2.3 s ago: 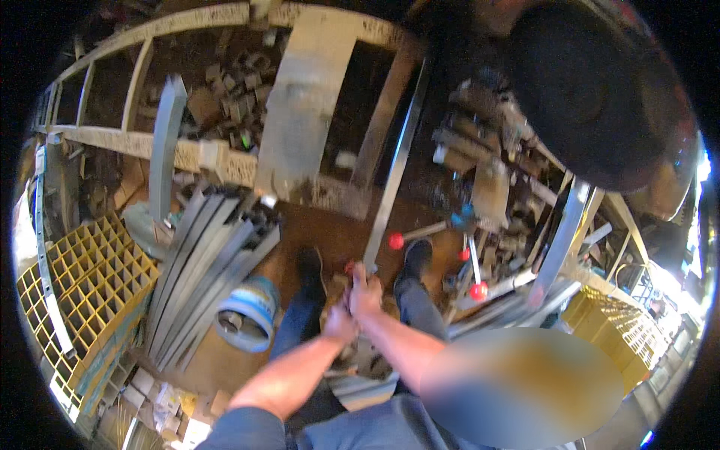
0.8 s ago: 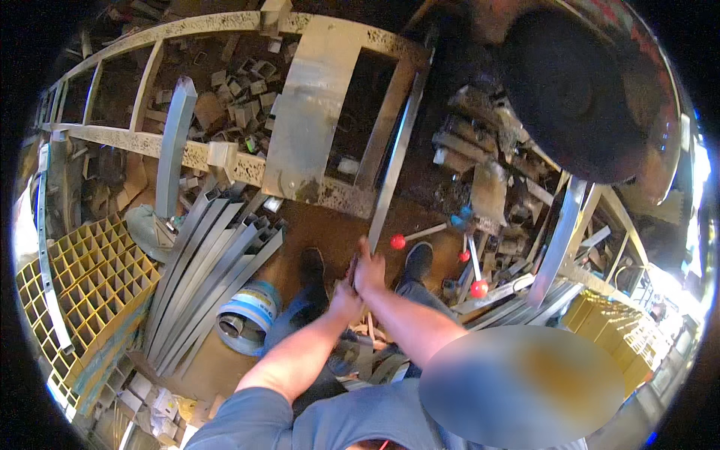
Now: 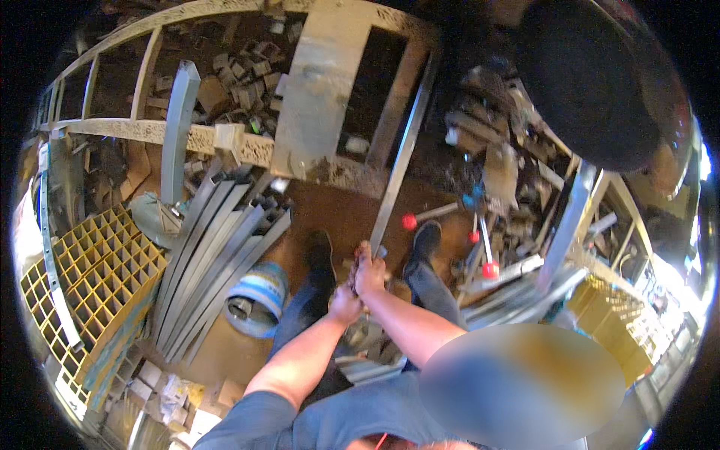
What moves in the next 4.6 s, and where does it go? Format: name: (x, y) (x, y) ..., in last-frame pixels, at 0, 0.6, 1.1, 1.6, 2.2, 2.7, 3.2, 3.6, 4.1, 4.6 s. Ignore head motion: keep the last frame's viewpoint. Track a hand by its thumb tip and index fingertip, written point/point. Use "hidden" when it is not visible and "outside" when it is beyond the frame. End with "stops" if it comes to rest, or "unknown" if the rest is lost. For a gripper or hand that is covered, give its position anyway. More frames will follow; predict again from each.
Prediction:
long square metal tube: (404, 155) (421, 100) (413, 144) (418, 166) (414, 167) (414, 185) (414, 167) (430, 141) (420, 182) (403, 203)
left hand: (371, 288)/(364, 273) (385, 254)/(381, 242) (369, 312)/(365, 295) (374, 323)/(356, 301) (368, 306)/(373, 294) (372, 329)/(373, 312) (372, 292)/(374, 276) (390, 266)/(390, 242) (378, 318)/(375, 293) (365, 313)/(371, 304)
right hand: (366, 241)/(358, 257) (375, 198)/(376, 207) (368, 245)/(363, 265) (376, 257)/(367, 273) (386, 238)/(373, 260) (384, 259)/(378, 284) (387, 230)/(379, 256) (407, 204)/(395, 233) (391, 256)/(380, 277) (379, 251)/(366, 276)

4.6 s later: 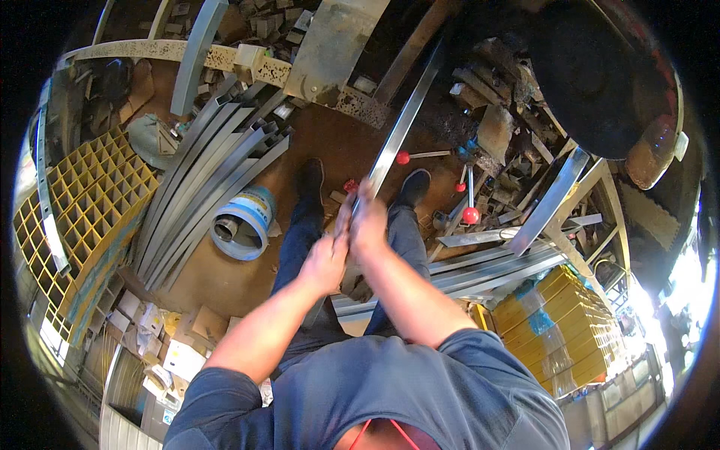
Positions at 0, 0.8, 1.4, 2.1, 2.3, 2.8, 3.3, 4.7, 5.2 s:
long square metal tube: (397, 137) (330, 212) (318, 200) (315, 221) (304, 223) (291, 253) (292, 255) (307, 228) (294, 231)
yellow air blow gun: hidden hidden (571, 193) (571, 193) (571, 193) (571, 193) (571, 193) (565, 190) (525, 286)
left hand: (348, 232)/(354, 226) (272, 325)/(272, 340) (254, 323)/(250, 338) (252, 352)/(245, 363) (240, 391)/(231, 388) (215, 382)/(204, 376) (240, 357)/(221, 355) (261, 327)/(242, 330) (253, 322)/(237, 326)
right hand: (369, 176)/(354, 199) (491, 238)/(482, 244) (529, 223)/(518, 247) (409, 229)/(397, 242) (355, 232)/(325, 232) (399, 260)/(388, 257) (538, 214)/(542, 218) (542, 196)/(555, 196) (501, 288)/(509, 281)

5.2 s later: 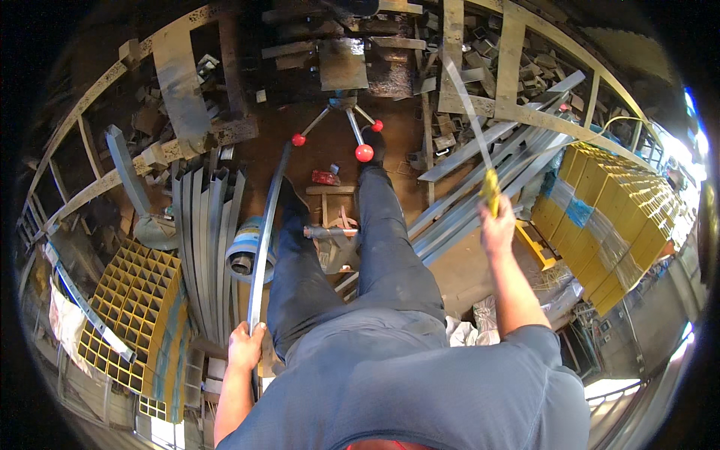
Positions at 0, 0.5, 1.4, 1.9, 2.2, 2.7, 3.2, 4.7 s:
long square metal tube: (264, 242) (266, 252) (262, 266) (264, 265) (265, 266) (258, 286) (256, 270) (258, 244)
yellow air blow gun: (491, 189) (471, 177) (418, 122) (400, 120) (391, 119) (466, 166) (502, 160) (454, 66)
left hand: (262, 327)/(254, 335) (264, 329)/(255, 337) (266, 349)/(256, 353) (269, 356)/(260, 361) (267, 359)/(257, 364) (260, 385)/(254, 385) (260, 381)/(255, 383) (263, 360)/(256, 367)
right hand: (477, 202)/(486, 190) (466, 190)/(471, 188) (422, 132)/(434, 142) (404, 132)/(415, 142) (395, 129)/(404, 142) (463, 174)/(462, 184) (486, 166)/(483, 166) (437, 80)/(442, 89)

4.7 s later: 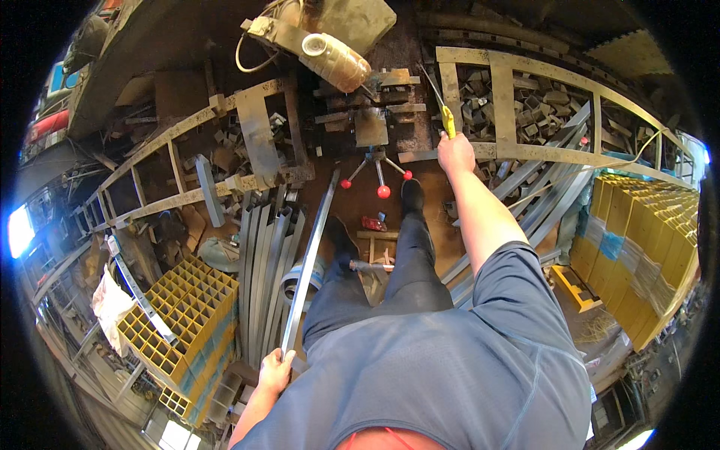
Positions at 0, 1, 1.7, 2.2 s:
yellow air blow gun: (448, 119) (439, 74) (432, 81) (448, 76)
right hand: (443, 133)/(451, 140) (434, 85)/(440, 94) (429, 92)/(438, 102) (443, 90)/(452, 97)

